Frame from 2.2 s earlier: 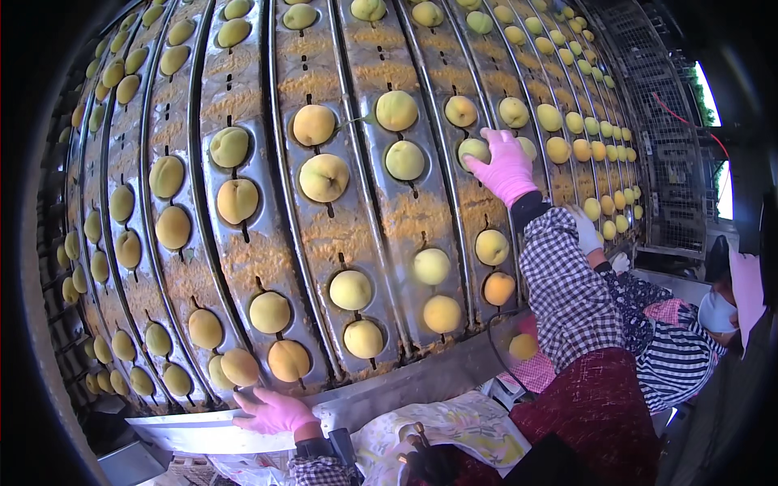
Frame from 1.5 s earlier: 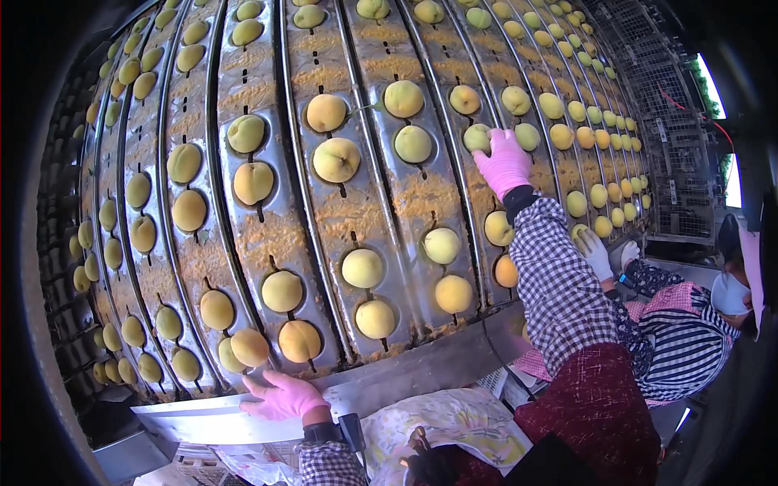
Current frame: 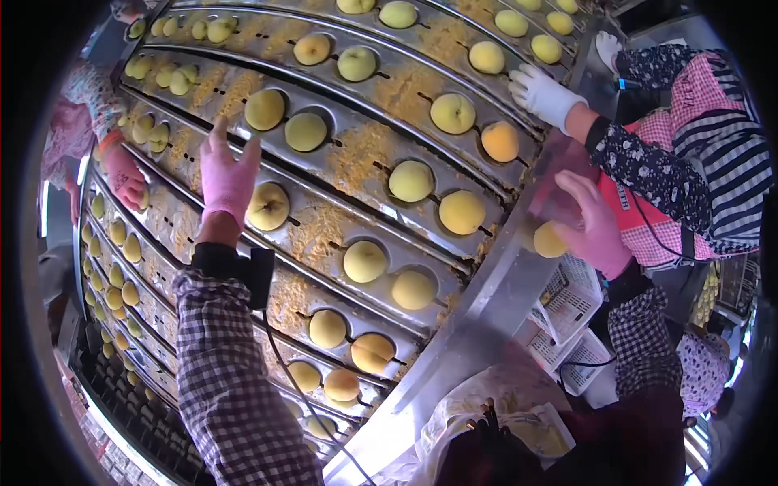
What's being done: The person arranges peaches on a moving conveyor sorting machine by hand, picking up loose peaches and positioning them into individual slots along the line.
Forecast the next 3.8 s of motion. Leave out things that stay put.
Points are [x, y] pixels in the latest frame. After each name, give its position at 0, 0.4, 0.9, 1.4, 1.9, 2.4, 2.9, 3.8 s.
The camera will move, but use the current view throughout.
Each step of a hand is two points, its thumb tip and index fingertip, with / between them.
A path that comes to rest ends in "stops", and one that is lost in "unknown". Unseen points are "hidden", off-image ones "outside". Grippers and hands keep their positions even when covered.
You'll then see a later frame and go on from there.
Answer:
yellow peach: [550, 239] [544, 211] [555, 176] [562, 168] [525, 231] [514, 232] [525, 245] [319, 318]
greenish peach: [356, 63] [356, 63] [356, 63] [356, 63] [356, 63] [353, 60] [353, 61] [340, 53]
left hand: [249, 141]/[218, 120] [259, 123]/[239, 91] [279, 104]/[248, 88] [300, 68]/[266, 51] [312, 53]/[297, 33] [363, 63]/[333, 53] [354, 81]/[339, 44] [298, 332]/[337, 311]
right hand: [561, 216]/[562, 182] [539, 231]/[544, 200] [544, 180]/[555, 165] [542, 195]/[552, 176] [512, 265]/[520, 237] [507, 266]/[518, 242] [506, 263]/[519, 235] [338, 7]/outside

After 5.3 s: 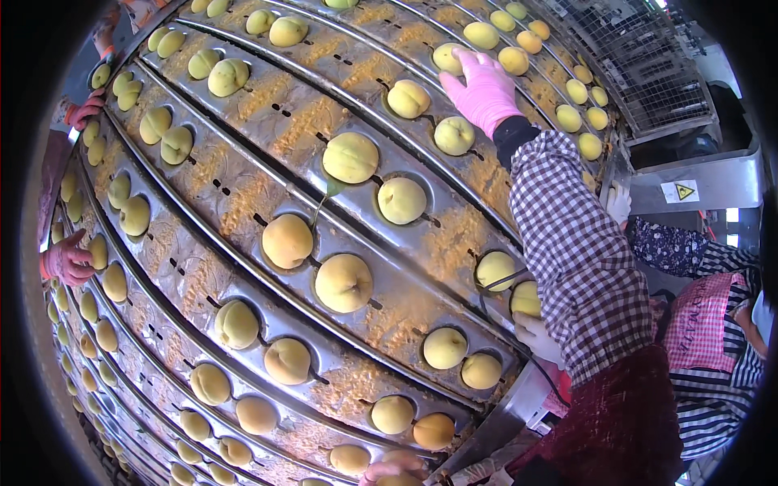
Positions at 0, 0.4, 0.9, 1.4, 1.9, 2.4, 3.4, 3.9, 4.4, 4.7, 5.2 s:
yellow peach: [399, 480] outside outside outside outside outside outside outside outside outside outside
left hand: outside/[397, 470] outside outside outside outside outside outside outside outside outside outside
right hand: [443, 80]/[459, 50] [445, 142]/[452, 112] [407, 211]/[407, 171] [380, 188]/[401, 145] [352, 282]/[351, 229] [356, 283]/[365, 226] [249, 296]/[246, 243] [259, 311]/[236, 264] [262, 304]/[265, 246] [307, 343]/[302, 302] [265, 405]/[244, 376]

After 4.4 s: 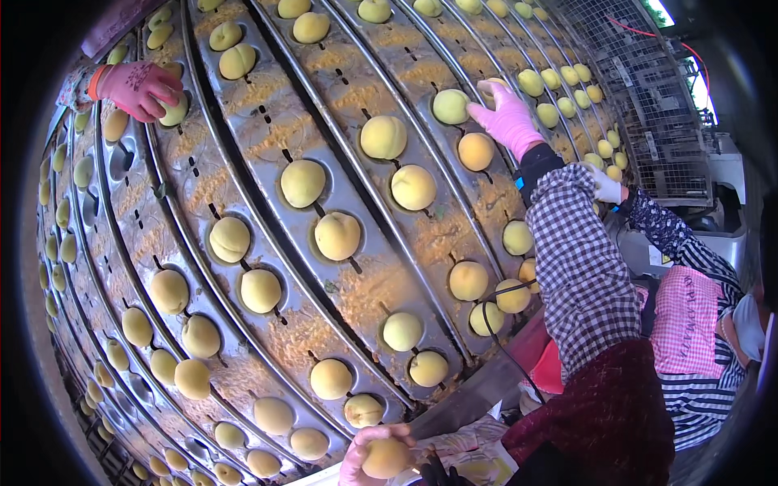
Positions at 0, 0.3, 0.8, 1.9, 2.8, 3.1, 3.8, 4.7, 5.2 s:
yellow peach: [385, 458] [390, 460] [393, 475] outside outside outside outside outside outside
left hand: [358, 450]/[391, 430] [360, 451]/[391, 432] [366, 468]/[392, 446] outside/[338, 480] [289, 485]/[313, 470] [292, 484]/[317, 468] outside/[319, 470] outside outside
right hand: [466, 111]/[482, 86] [470, 161]/[482, 132] [414, 191]/[423, 148] [406, 191]/[426, 164] [390, 145]/[400, 101] [388, 146]/[403, 101] [322, 184]/[325, 142] [352, 226]/[375, 184] [283, 288]/[270, 244]

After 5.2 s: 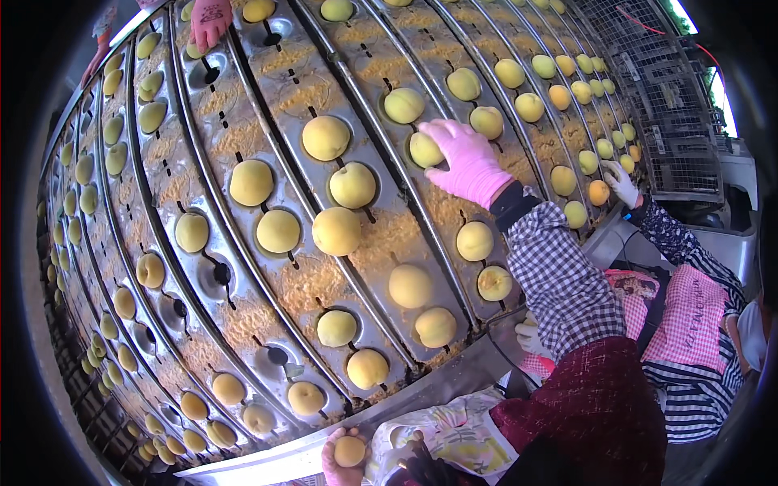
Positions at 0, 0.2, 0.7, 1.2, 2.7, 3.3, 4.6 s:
yellow peach: [349, 451] [351, 450] [352, 450] [352, 449] [305, 461] [275, 367] [278, 361]
yellow-green peach: [353, 186] [353, 186] [353, 186] [353, 186] [353, 186] [356, 181] [376, 172]
left hand: [329, 446]/[343, 432] [329, 444]/[344, 430] [330, 445]/[345, 429] [330, 443]/[347, 429] [281, 451]/[301, 442] [278, 378]/[266, 355] unknown
right hand: [434, 161]/[432, 121] [436, 161]/[433, 127] [427, 156]/[438, 124] [403, 119]/[418, 84] [276, 255]/[271, 216] [353, 193]/[358, 155] [362, 129]/[386, 93]

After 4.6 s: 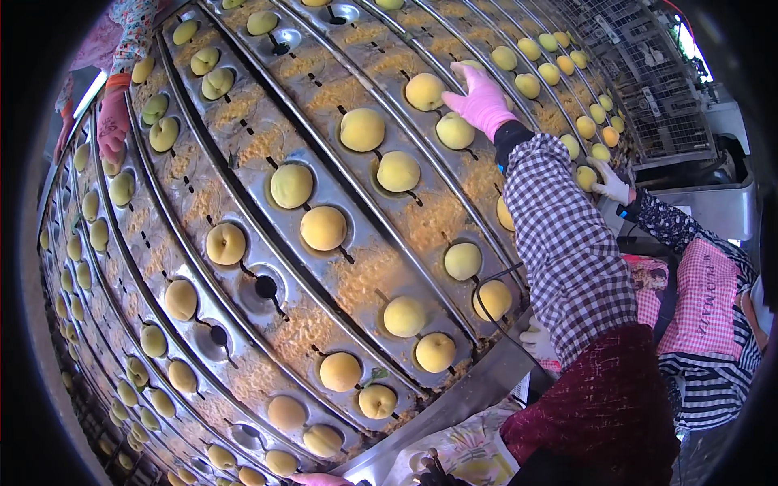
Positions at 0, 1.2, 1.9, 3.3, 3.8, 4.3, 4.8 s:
large yellow peach: [323, 227] [323, 227] [323, 227] [323, 227] [323, 227] [323, 227] [341, 215]
right hand: [442, 93]/[453, 67] [435, 138]/[431, 110] [403, 185]/[399, 146] [306, 170]/[314, 122] [319, 180]/[301, 143] [348, 211]/[363, 180] [357, 203]/[367, 185]

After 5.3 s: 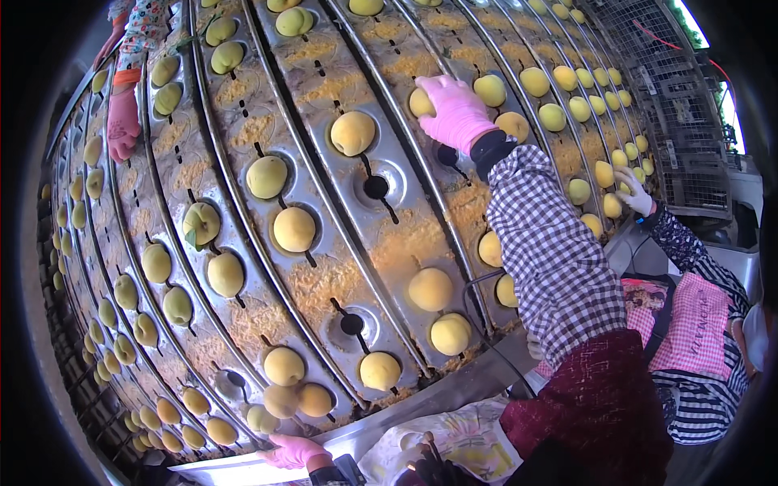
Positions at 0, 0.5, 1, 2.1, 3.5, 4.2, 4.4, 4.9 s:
yellow peach: [281, 400] [281, 400] [278, 411] [350, 328] stops
left hand: [267, 434]/[258, 453] [265, 430]/[254, 449] [270, 419]/[254, 434] [232, 439]/[222, 449] [237, 449]/[226, 456] [223, 452]/[213, 457] [216, 455]/[207, 458] [213, 456]/[205, 461]
right hand: [424, 115]/[424, 81] [427, 234]/[419, 197] [309, 420]/[270, 399] [354, 317]/[346, 275] [317, 230]/[299, 197] [304, 228]/[300, 188] [277, 202]/[286, 160] [295, 155]/[304, 131]

